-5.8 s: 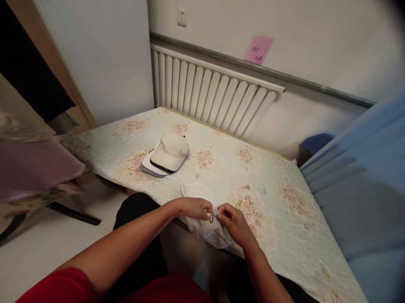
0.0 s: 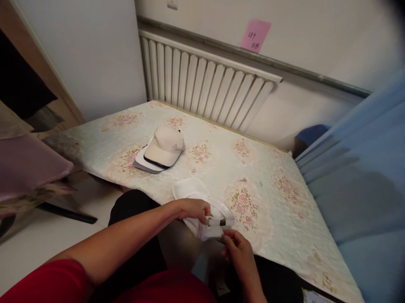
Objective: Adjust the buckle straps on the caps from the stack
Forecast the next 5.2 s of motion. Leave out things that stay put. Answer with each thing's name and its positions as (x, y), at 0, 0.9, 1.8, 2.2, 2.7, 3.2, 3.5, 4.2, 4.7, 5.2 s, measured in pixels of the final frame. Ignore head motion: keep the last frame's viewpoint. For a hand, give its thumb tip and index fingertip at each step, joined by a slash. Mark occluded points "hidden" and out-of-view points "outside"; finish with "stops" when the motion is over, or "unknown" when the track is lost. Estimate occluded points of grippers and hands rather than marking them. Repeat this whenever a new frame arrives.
left hand: (207, 226)/(207, 220) (217, 223)/(216, 229) (209, 222)/(212, 226) (206, 222)/(211, 221) (204, 226)/(209, 225) (204, 225)/(210, 225) (206, 223)/(210, 222) (204, 226)/(207, 226) (208, 225)/(207, 225) (204, 223)/(207, 222)
right hand: (225, 233)/(223, 232) (219, 226)/(217, 224) (215, 229)/(214, 225) (217, 229)/(215, 225) (215, 232)/(213, 226) (216, 232)/(214, 226) (217, 231)/(216, 224) (213, 230)/(213, 227) (214, 227)/(215, 224) (218, 222)/(218, 223)

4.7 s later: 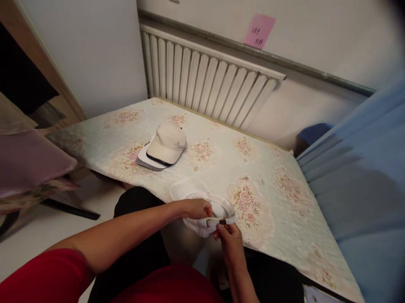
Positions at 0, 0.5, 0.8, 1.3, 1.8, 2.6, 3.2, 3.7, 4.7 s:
white baseball cap with dark logo: (205, 211) (205, 211) (208, 210) (221, 207) (233, 198) (233, 172) (244, 184) (228, 179) (226, 181)
left hand: (211, 222)/(210, 221) (207, 220)/(210, 219) (205, 217)/(207, 218) (218, 204)/(217, 207) (223, 202)/(224, 202) (235, 173)/(233, 164) (235, 173)/(241, 171) (226, 173)/(233, 169) (213, 168)/(220, 165)
right hand: (217, 224)/(217, 221) (220, 219)/(221, 220) (224, 216)/(225, 220) (240, 198)/(239, 197) (253, 179)/(253, 183) (210, 212)/(205, 206) (245, 186)/(241, 179) (241, 182)/(237, 176) (245, 182)/(241, 172)

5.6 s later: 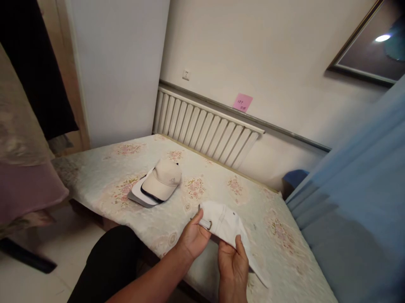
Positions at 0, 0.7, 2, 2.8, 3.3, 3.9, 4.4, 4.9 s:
white baseball cap with dark logo: (225, 227) (224, 228) (224, 226) (233, 221) (235, 213) (233, 220) (240, 224) (241, 225)
left hand: (205, 210)/(209, 205) (209, 213)/(217, 211) (205, 213)/(211, 206) (213, 208)/(217, 203) (216, 201)/(219, 197) (220, 207)/(223, 203) (224, 210)/(226, 205) (219, 208)/(228, 206)
right hand: (238, 231)/(241, 219) (232, 230)/(230, 218) (246, 236)/(242, 224) (249, 226)/(250, 218) (250, 216)/(248, 209) (243, 223)/(241, 214) (255, 227)/(248, 217) (245, 225)/(241, 215)

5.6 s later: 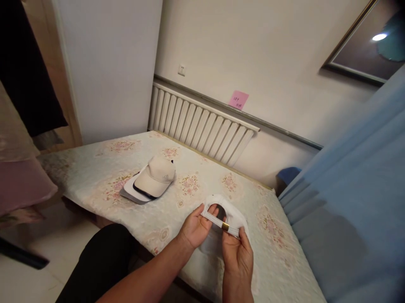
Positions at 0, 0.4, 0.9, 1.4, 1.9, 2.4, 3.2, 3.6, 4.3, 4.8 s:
white baseball cap with dark logo: (225, 219) (226, 217) (217, 222) (225, 219) (228, 222) (218, 217) (217, 217) (218, 218) (218, 220) (219, 222)
left hand: (205, 205)/(209, 201) (207, 205)/(214, 202) (198, 198)/(206, 193) (209, 206)/(216, 201) (210, 206)/(220, 203) (210, 209)/(215, 203) (204, 208)/(208, 201) (202, 207)/(206, 198) (201, 208)/(207, 197) (209, 220)/(217, 204)
right hand: (242, 223)/(240, 214) (237, 221)/(235, 211) (241, 223)/(238, 215) (240, 223)/(233, 212) (234, 220)/(234, 213) (236, 221)/(237, 211) (233, 225)/(235, 214) (233, 226)/(237, 216) (234, 227)/(238, 217) (226, 226)/(230, 217)

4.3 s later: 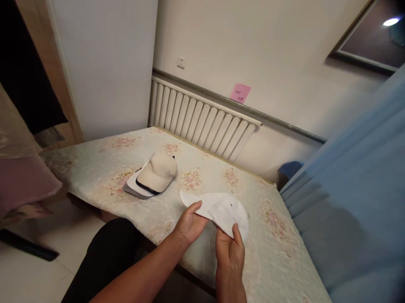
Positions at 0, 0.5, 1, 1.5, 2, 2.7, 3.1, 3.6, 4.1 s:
white baseball cap with dark logo: (221, 214) (222, 216) (219, 217) (218, 218) (213, 217) (215, 219) (215, 220) (216, 224) (219, 233)
left hand: (204, 202)/(209, 191) (213, 213)/(219, 198) (185, 201)/(215, 196) (185, 196)/(211, 198) (196, 203)/(209, 201) (205, 211)/(211, 206) (205, 211)/(214, 206) (201, 205)/(215, 200) (202, 209)/(216, 215)
right hand: (237, 220)/(241, 211) (229, 219)/(233, 210) (234, 222)/(240, 211) (235, 225)/(237, 215) (228, 224)/(230, 214) (232, 227)/(230, 218) (228, 228)/(225, 219) (231, 229)/(222, 224) (233, 229)/(220, 224)

